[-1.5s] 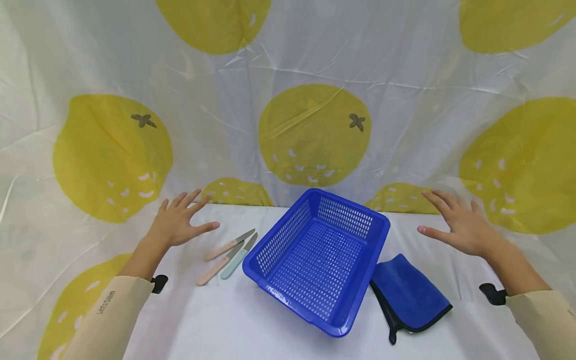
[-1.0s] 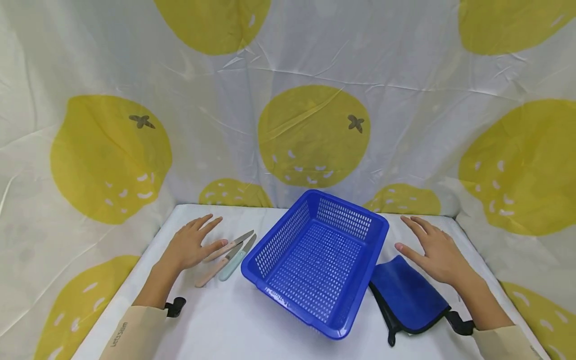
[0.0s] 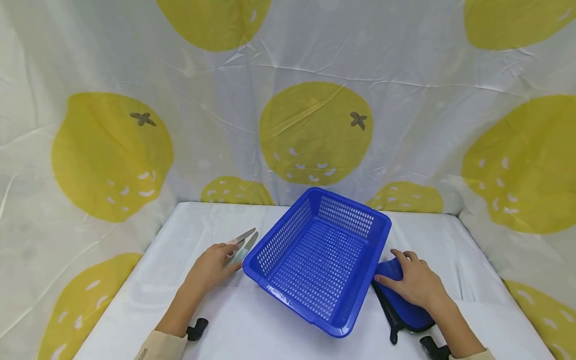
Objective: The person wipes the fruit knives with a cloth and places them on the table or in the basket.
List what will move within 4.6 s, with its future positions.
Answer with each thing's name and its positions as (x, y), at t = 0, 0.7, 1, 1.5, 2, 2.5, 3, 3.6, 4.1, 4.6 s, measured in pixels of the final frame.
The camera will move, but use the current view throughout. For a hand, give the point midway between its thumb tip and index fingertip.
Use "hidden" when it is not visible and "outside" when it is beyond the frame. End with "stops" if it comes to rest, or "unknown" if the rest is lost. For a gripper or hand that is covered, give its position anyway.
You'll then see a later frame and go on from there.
mint-handled fruit knife: (241, 253) (243, 251) (244, 250) (238, 242) (242, 245) (239, 238) (242, 226) (269, 219) (297, 220) (304, 226)
blue cloth with black trim: (403, 297) (406, 295) (406, 295) (406, 296) (408, 295) (416, 280) (417, 258) (391, 244) (367, 239) (346, 237)
left hand: (233, 257) (234, 260) (233, 257) (229, 246) (229, 248) (231, 241) (235, 229) (262, 222) (289, 224) (296, 229)
right hand: (381, 264) (381, 274) (380, 274) (382, 276) (386, 274) (399, 260) (403, 243) (380, 230) (354, 228) (333, 231)

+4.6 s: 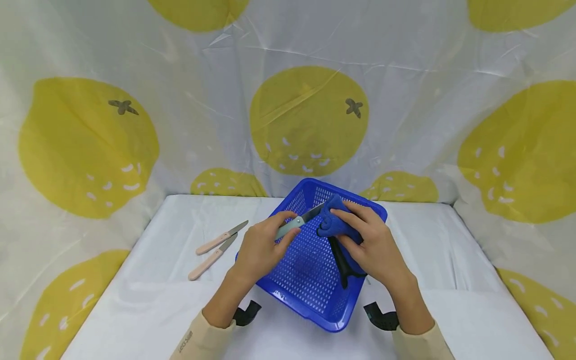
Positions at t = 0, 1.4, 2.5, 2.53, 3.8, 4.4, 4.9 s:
blue cloth with black trim: (343, 234) (326, 239) (341, 231) (343, 230) (328, 238) (330, 235) (354, 226)
right hand: (329, 226) (304, 240) (326, 224) (327, 223) (309, 236) (311, 233) (338, 218)

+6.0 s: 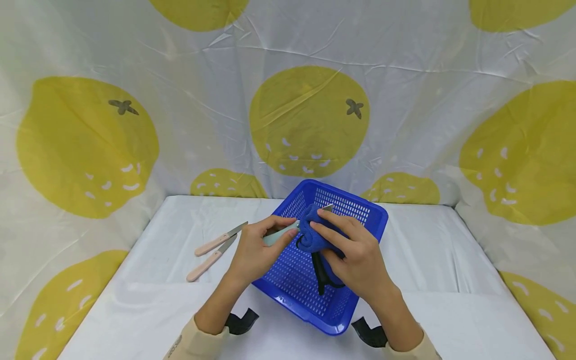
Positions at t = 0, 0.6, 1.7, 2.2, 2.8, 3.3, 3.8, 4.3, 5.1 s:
blue cloth with black trim: (328, 240) (336, 236) (336, 235) (330, 240) (338, 234) (360, 226) (362, 224) (363, 224) (340, 234)
right hand: (310, 236) (320, 228) (319, 232) (308, 238) (320, 230) (343, 217) (347, 214) (348, 214) (323, 230)

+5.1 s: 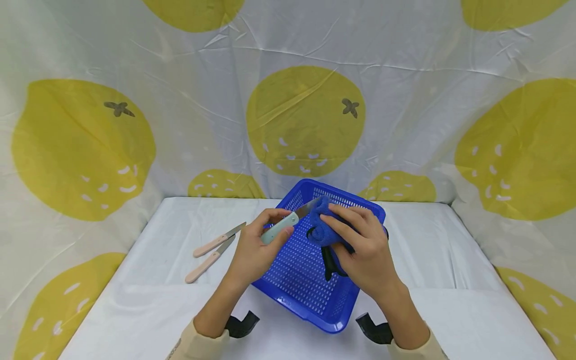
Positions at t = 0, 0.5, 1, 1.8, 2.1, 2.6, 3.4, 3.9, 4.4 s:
blue cloth with black trim: (337, 232) (327, 236) (333, 232) (348, 224) (363, 219) (355, 222) (329, 234) (330, 234) (341, 229)
right hand: (321, 228) (306, 234) (314, 228) (332, 215) (347, 208) (341, 212) (310, 233) (312, 232) (323, 224)

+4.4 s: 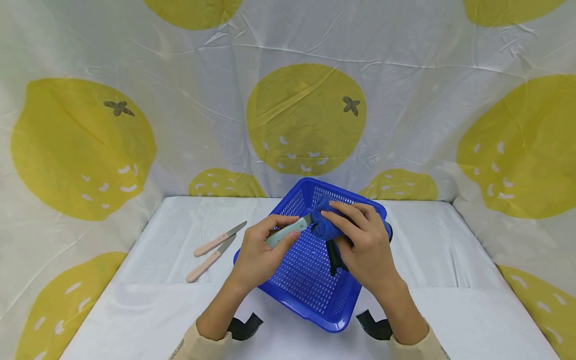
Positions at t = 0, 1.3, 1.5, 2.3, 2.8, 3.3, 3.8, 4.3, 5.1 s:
blue cloth with black trim: (342, 228) (341, 229) (333, 232) (334, 232) (347, 227) (364, 220) (366, 220) (338, 235) (334, 233)
right hand: (324, 223) (324, 225) (314, 232) (315, 229) (328, 221) (347, 210) (354, 208) (320, 230) (315, 229)

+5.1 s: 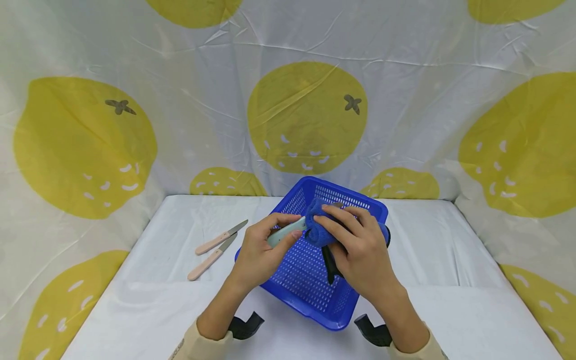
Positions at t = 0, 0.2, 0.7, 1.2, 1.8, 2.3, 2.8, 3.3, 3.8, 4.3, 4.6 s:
mint-handled fruit knife: (302, 223) (303, 223) (303, 223) (301, 221) (295, 214) (293, 217) (295, 243) stops
blue cloth with black trim: (336, 232) (338, 231) (347, 226) (369, 219) (373, 218) (371, 220) (371, 220) (370, 221) stops
left hand: (294, 228) (293, 228) (292, 229) (291, 227) (285, 220) (286, 222) (295, 237) (263, 227) (219, 225) (212, 236) (216, 239)
right hand: (317, 228) (320, 226) (329, 220) (353, 209) (361, 206) (359, 208) (359, 208) (356, 210) (355, 211) (351, 211) (350, 212)

